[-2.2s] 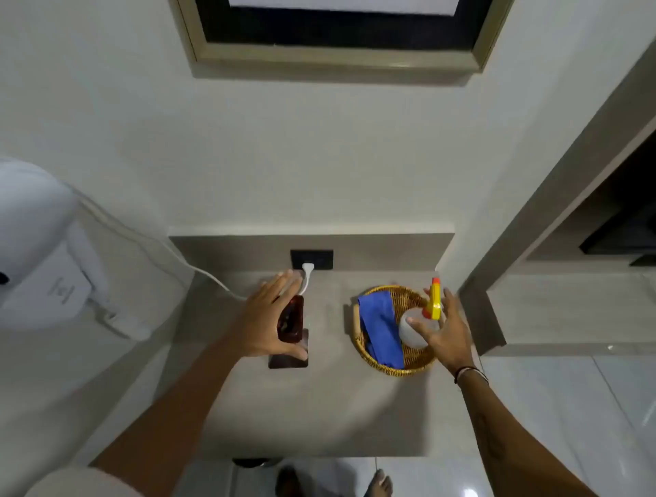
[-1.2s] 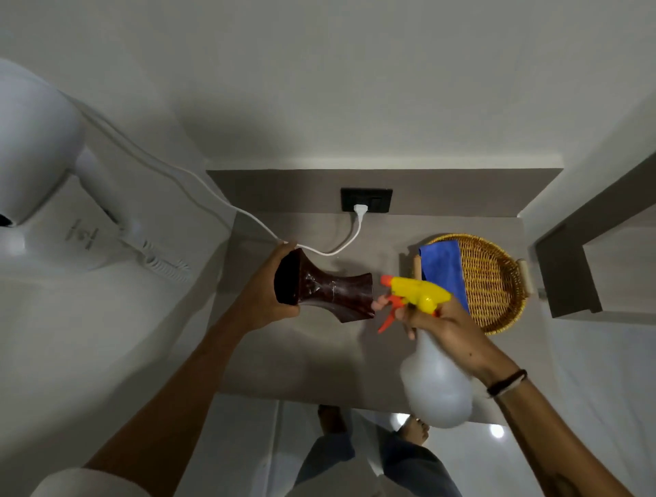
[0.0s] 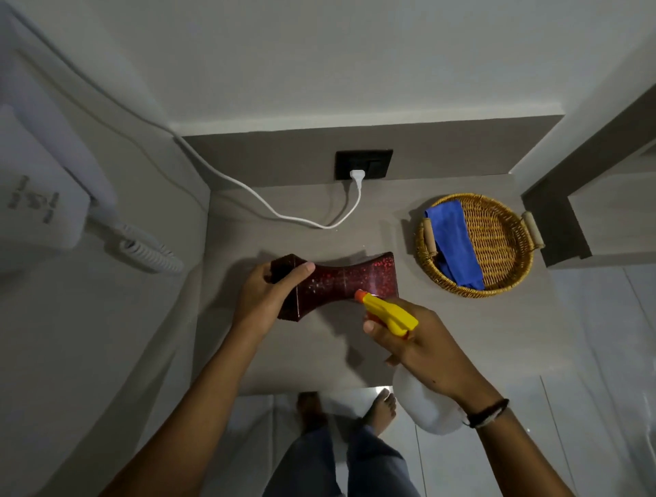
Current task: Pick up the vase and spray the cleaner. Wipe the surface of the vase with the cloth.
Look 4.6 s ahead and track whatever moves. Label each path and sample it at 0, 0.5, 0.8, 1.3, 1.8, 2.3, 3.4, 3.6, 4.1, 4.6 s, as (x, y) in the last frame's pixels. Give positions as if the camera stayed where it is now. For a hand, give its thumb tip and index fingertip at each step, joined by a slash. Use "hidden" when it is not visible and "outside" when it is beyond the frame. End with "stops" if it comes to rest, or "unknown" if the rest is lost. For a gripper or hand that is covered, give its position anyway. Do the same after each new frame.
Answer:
dark red vase: (336, 284) (332, 292) (340, 289) (334, 278) (336, 273) (339, 284) (337, 276) (344, 276) (350, 268) (354, 260)
white spray bottle with yellow trigger head: (418, 384) (415, 385) (424, 383) (420, 382) (433, 381) (419, 382) (422, 379) (460, 367) (522, 227) (513, 229)
left hand: (309, 266)/(294, 265) (316, 339)/(296, 261) (324, 314)/(307, 265) (300, 267)/(290, 270) (316, 321)/(294, 262) (306, 279)/(294, 275) (319, 319)/(296, 250) (323, 317)/(307, 248) (327, 300)/(318, 228) (338, 294)/(330, 221)
right hand: (368, 321)/(361, 304) (358, 316)/(347, 294) (372, 315)/(369, 302) (360, 313)/(358, 303) (390, 297)/(395, 305) (359, 317)/(364, 318) (362, 307)/(362, 303) (417, 297)/(426, 297) (520, 198)/(537, 184) (516, 229)/(555, 192)

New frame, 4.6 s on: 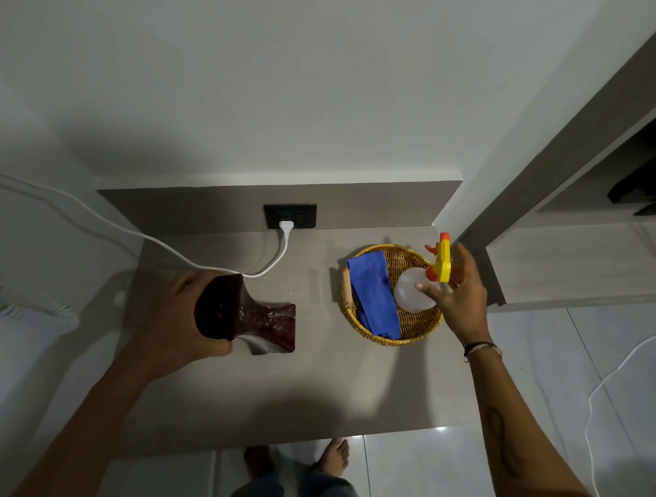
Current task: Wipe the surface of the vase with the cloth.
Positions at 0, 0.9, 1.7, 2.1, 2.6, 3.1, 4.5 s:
dark red vase: (249, 317) (238, 317) (252, 322) (198, 327) (203, 325) (240, 329) (260, 341)
blue cloth: (374, 294) (367, 270) (218, 324) (241, 315) (227, 318) (190, 316) (216, 331)
left hand: (228, 351)/(232, 277) (224, 353)/(223, 276) (209, 355)/(211, 289) (187, 366)/(187, 302) (205, 357)/(210, 294) (203, 357)/(201, 300) (209, 376)/(213, 312)
right hand: (416, 283)/(450, 250) (356, 302)/(362, 266) (231, 366)/(233, 305) (247, 366)/(244, 311) (224, 374)/(230, 309) (201, 377)/(196, 314) (224, 393)/(224, 334)

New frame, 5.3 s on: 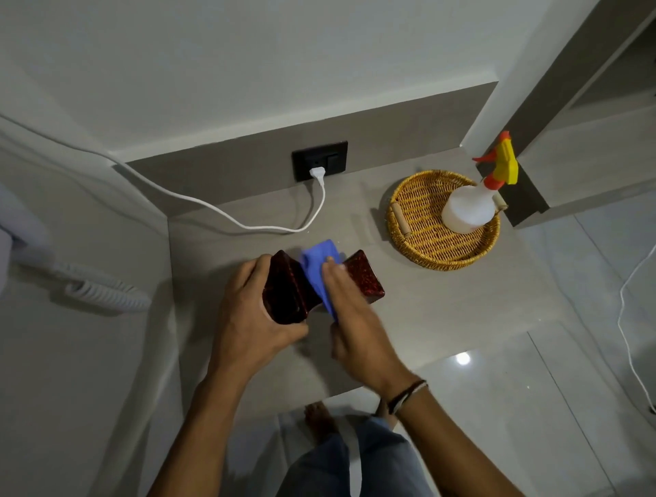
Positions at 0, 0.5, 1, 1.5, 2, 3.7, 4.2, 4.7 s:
dark red vase: (302, 285) (319, 285) (311, 283) (291, 284) (341, 276) (319, 280) (318, 282) (346, 275)
blue cloth: (320, 267) (366, 259) (382, 288) (322, 261) (294, 269) (375, 255) (351, 255) (280, 275)
left hand: (305, 326)/(280, 264) (301, 327)/(277, 263) (302, 306)/(269, 248) (299, 318)/(280, 272) (302, 314)/(281, 278) (302, 322)/(284, 263) (315, 321)/(284, 252) (306, 326)/(277, 272)
right hand: (345, 319)/(335, 266) (388, 296)/(378, 254) (386, 290)/(375, 270) (349, 305)/(340, 252) (315, 328)/(302, 267) (385, 296)/(390, 250) (370, 304)/(359, 251) (327, 311)/(294, 271)

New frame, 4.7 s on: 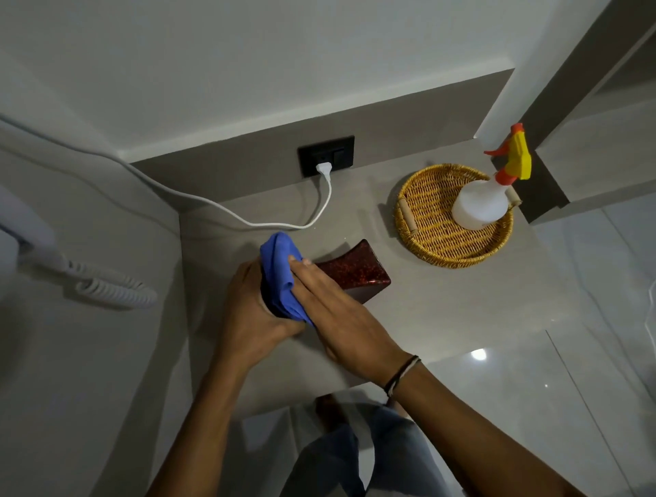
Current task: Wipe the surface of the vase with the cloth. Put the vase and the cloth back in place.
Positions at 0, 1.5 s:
dark red vase: (348, 274) (340, 252)
blue cloth: (281, 274) (433, 191)
left hand: (307, 324)/(280, 270) (364, 279)/(323, 206)
right hand: (328, 309)/(294, 271) (462, 222)/(456, 177)

